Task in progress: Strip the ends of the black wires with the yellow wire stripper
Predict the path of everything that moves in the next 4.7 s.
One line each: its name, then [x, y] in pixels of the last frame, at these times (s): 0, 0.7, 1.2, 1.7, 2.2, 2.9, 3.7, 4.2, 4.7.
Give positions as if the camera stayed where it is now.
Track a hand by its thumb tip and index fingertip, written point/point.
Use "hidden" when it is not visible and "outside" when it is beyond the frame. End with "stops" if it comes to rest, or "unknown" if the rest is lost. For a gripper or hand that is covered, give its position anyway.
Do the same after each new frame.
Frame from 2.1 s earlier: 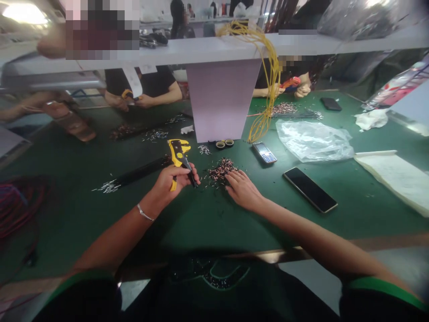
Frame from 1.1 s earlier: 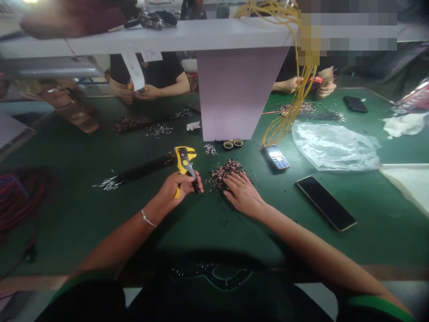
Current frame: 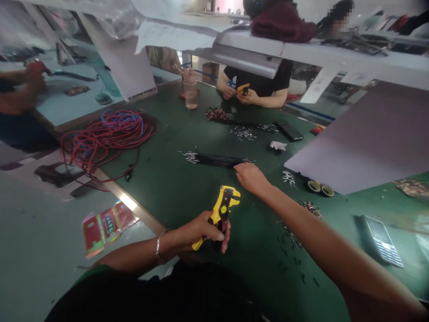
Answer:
yellow wire stripper: [222, 211] [215, 212] [214, 214] [213, 213] [215, 207] [271, 221] [293, 220] [297, 223] [310, 224]
thin black wire: hidden hidden hidden hidden [238, 167] [370, 257] [329, 290] [363, 285] [394, 309]
thin black wire: hidden hidden hidden hidden [238, 167] [370, 257] [329, 290] [363, 285] [400, 313]
left hand: [222, 240]/[230, 228] [215, 236]/[223, 230] [213, 238]/[222, 233] [211, 237]/[221, 232] [215, 229]/[224, 224] [272, 250]/[278, 245] [292, 244]/[298, 239] [294, 248]/[302, 246] [308, 255]/[313, 253]
right hand: [239, 174]/[236, 174] [228, 171]/[229, 172] [228, 171]/[228, 169] [230, 166]/[230, 166] [244, 176]/[243, 175] [359, 261]/[359, 264] [335, 287]/[342, 291] [363, 284]/[365, 291] [365, 291]/[365, 291]

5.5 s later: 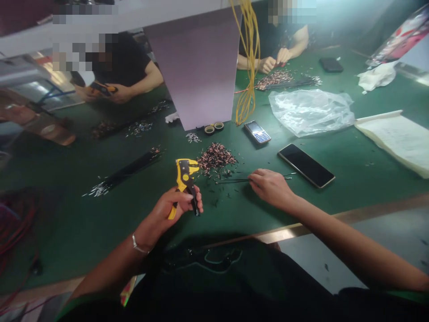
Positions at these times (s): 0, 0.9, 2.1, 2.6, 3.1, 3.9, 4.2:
yellow wire stripper: [185, 181] [182, 184] [186, 182] [180, 173] [181, 175] [183, 175] [185, 176]
thin black wire: [253, 180] [249, 177] hidden [238, 164] [244, 181] [249, 189] [247, 190]
left hand: [192, 198]/[199, 192] [189, 207]/[195, 197] [191, 213]/[203, 184] [183, 200]/[195, 174] [183, 201]/[196, 174] [182, 202]/[198, 178] [185, 205]/[200, 181]

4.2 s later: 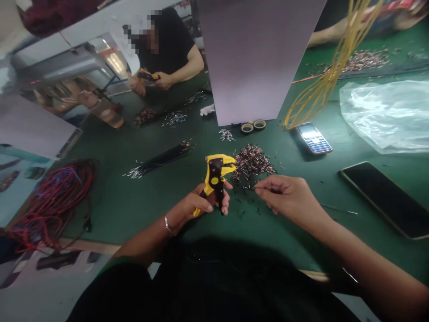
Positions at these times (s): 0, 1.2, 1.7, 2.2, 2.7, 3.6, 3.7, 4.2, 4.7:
thin black wire: [292, 217] [303, 219] [295, 228] [294, 239] [298, 241] [302, 243] [301, 243] [301, 242] [296, 233]
left hand: [211, 212]/[231, 188] [209, 208]/[228, 185] [218, 216]/[233, 193] [220, 213]/[231, 194] [217, 211]/[230, 191] [224, 211]/[230, 193] [225, 210]/[229, 193] [228, 203]/[225, 197] [226, 199]/[220, 197]
right hand: [257, 189]/[256, 193] [263, 188]/[263, 190] [253, 196]/[254, 201] [247, 201]/[252, 206] [251, 200]/[254, 204] [249, 203]/[254, 208] [249, 203]/[254, 208] [248, 203]/[253, 208] [249, 201]/[253, 203]

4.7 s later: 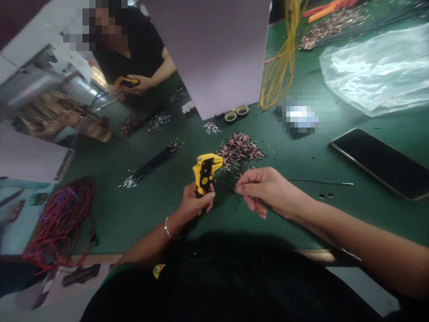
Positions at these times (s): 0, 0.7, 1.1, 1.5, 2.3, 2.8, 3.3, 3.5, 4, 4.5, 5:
yellow wire stripper: [204, 177] [201, 179] [200, 179] [200, 179] [200, 181] [200, 182] [199, 179] [198, 175] [195, 175] [196, 175] [198, 178]
thin black wire: [283, 216] [286, 194] [286, 194] [286, 194] [287, 193] [287, 194] [284, 192] [289, 191] [285, 195] [281, 206] [281, 206]
left hand: [216, 193]/[211, 192] [199, 208]/[215, 195] [194, 209]/[213, 198] [195, 209]/[211, 199] [198, 208]/[210, 200] [207, 207]/[210, 201] [207, 203]/[210, 198] [204, 199]/[209, 190] [203, 199]/[209, 185] [211, 193]/[210, 185] [212, 196]/[212, 188]
right hand: [234, 192]/[239, 193] [241, 179]/[244, 179] [242, 178]/[245, 178] [242, 178]/[244, 178] [241, 179]/[245, 179] [242, 178]/[246, 177] [243, 177]/[246, 177] [244, 175]/[247, 175] [244, 178]/[248, 180] [243, 200]/[245, 203] [242, 201]/[244, 203]

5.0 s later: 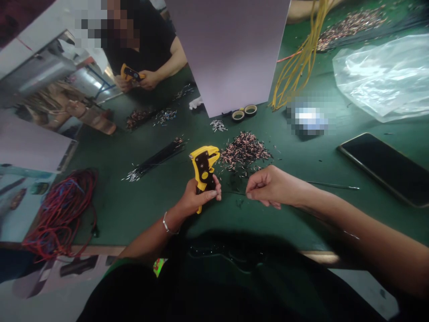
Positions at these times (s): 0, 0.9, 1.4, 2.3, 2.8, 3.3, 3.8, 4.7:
yellow wire stripper: [204, 174] [211, 178] [214, 180] [211, 177] [211, 177] [213, 181] stops
thin black wire: [288, 206] [286, 209] [288, 221] [284, 220] [290, 188] stops
left hand: [218, 193]/[218, 185] [221, 202]/[225, 185] [226, 204]/[227, 190] [226, 193]/[219, 194] [216, 204]/[223, 194] [215, 210]/[226, 197] [218, 209]/[226, 199] [224, 208]/[222, 202]
right hand: [248, 199]/[251, 201] [243, 186]/[248, 188] [239, 191]/[245, 195] [238, 194]/[243, 197] [248, 175]/[248, 176] [249, 176]/[249, 178] [249, 176]/[248, 180] [249, 173]/[249, 175]

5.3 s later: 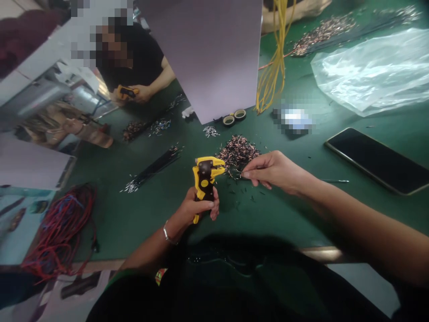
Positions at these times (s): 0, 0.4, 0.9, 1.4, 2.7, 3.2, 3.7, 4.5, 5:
yellow wire stripper: [204, 182] [194, 176] [198, 179] [197, 179] [209, 187] [207, 187] stops
thin black wire: [282, 184] [276, 189] [272, 197] [277, 185] [266, 214] [265, 213] [262, 213] [277, 185] [276, 185]
left hand: [213, 205]/[215, 197] [210, 196]/[210, 185] [215, 198]/[213, 190] [212, 199]/[212, 187] [223, 212]/[223, 195] [223, 206]/[220, 201] [221, 199]/[215, 200] [207, 216]/[220, 203] [210, 214]/[218, 205]
right hand: [238, 176]/[242, 178] [240, 185]/[243, 189] [238, 195]/[239, 201] [243, 175]/[246, 178] [234, 192]/[241, 199] [233, 194]/[240, 201] [230, 194]/[235, 199] [239, 176]/[240, 180] [239, 177]/[239, 180]

